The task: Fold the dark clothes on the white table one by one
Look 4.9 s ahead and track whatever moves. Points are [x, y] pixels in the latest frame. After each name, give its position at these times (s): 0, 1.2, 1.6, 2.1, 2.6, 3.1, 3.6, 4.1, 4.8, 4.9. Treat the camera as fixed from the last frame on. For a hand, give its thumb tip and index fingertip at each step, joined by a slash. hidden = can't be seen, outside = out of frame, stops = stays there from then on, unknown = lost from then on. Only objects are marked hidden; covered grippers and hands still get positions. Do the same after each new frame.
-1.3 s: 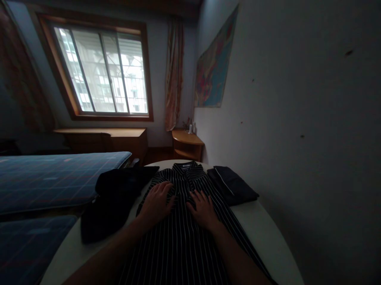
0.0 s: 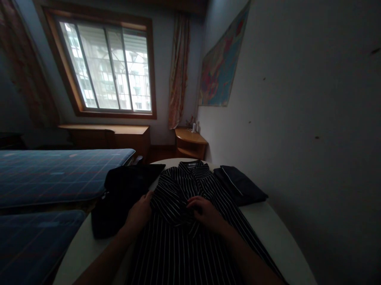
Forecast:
left hand: [146, 205]/[154, 195] [156, 205]/[158, 201] [147, 202]/[154, 193] [151, 202]/[154, 201] [152, 201]/[154, 194] [149, 202]/[155, 191] [147, 199]/[153, 191] [149, 200]/[155, 193] [160, 200]/[160, 193] [158, 198]/[157, 192]
right hand: [197, 212]/[187, 207] [161, 175]/[164, 177] [164, 168]/[165, 162] [172, 175]/[172, 169] [177, 174]/[181, 170] [175, 183]/[177, 178] [184, 216]/[183, 202] [192, 225]/[190, 209] [211, 217]/[212, 220] [205, 211]/[205, 212]

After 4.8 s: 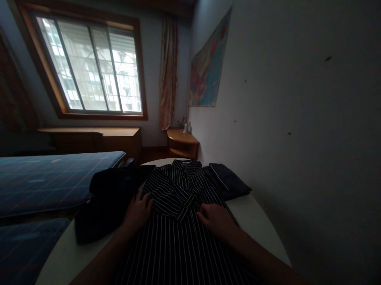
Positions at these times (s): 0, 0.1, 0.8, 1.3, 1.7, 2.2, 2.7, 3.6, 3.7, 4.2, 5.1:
black pinstriped shirt: [177, 220] [177, 220] [178, 216] [181, 212] [184, 210] [186, 210] [187, 209] [191, 210] stops
left hand: [150, 200]/[150, 194] [148, 199]/[147, 192] [148, 195]/[151, 189] [150, 202]/[159, 195] [156, 209]/[168, 202] [157, 211]/[169, 207] [156, 211]/[167, 202] [178, 241]/[191, 237] [183, 234]/[192, 234] [190, 265]/[204, 238] [173, 223]/[177, 204]
right hand: [199, 213]/[200, 215] [193, 208]/[193, 208] [168, 201]/[172, 194] [155, 175]/[160, 175] [154, 182]/[161, 172] [162, 177]/[158, 171] [167, 166]/[167, 159] [180, 180]/[177, 174] [181, 175]/[178, 170] [185, 187]/[182, 177] [176, 185]/[178, 183]

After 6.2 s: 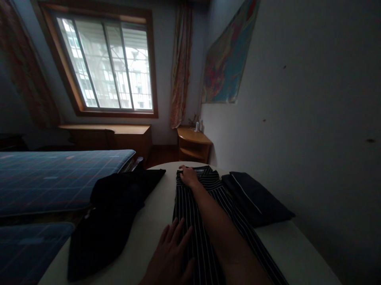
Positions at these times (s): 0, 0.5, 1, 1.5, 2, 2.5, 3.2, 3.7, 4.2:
black pinstriped shirt: [205, 226] [205, 228] [204, 226] [204, 233] [202, 229] [202, 227] [199, 223] [203, 229] [196, 225]
left hand: [189, 260]/[193, 228] [190, 260]/[192, 228] [194, 264]/[196, 235] [196, 279]/[202, 242] [197, 282]/[202, 243] [198, 283]/[202, 244] [188, 270]/[198, 250] [191, 281]/[197, 241] [179, 243]/[184, 234]
right hand: [181, 174]/[180, 170] [171, 194]/[177, 184] [172, 183]/[176, 177] [204, 192]/[210, 186] [208, 182]/[209, 180] [204, 179]/[207, 175] [198, 176]/[206, 169] [195, 192]/[200, 186] [184, 197]/[191, 186]

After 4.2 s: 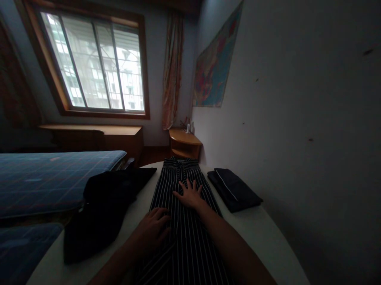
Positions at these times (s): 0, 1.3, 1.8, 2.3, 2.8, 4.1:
black pinstriped shirt: [183, 214] [186, 239] [187, 242] [187, 239] [185, 232] [184, 238]
left hand: [168, 228]/[172, 221] outside outside [190, 233]/[196, 220] [187, 208]/[189, 203] outside
right hand: [173, 191]/[180, 182] outside outside outside outside outside

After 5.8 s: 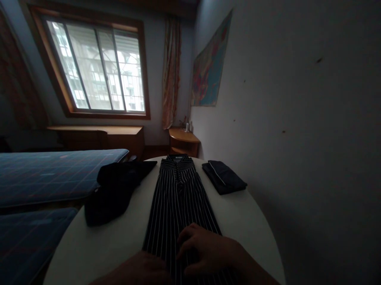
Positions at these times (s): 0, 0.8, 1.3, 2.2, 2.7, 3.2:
black pinstriped shirt: [181, 208] [180, 205] [180, 203] stops
left hand: [167, 283]/outside [184, 218]/[185, 203] [184, 219]/[184, 201] [188, 229]/[191, 205] [188, 230]/[193, 209] [188, 226]/[192, 205]
right hand: [186, 281]/[177, 262] [175, 181]/[179, 182] [181, 176]/[182, 173] [199, 165]/[198, 166] [191, 166]/[193, 165] unknown

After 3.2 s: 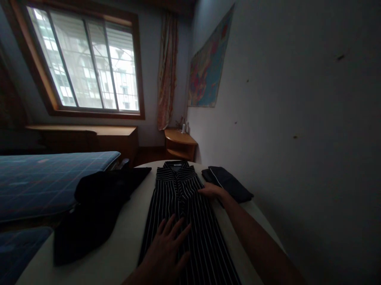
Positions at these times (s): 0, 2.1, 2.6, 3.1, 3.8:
black pinstriped shirt: [180, 219] [181, 238] [181, 238] [179, 246] [178, 223]

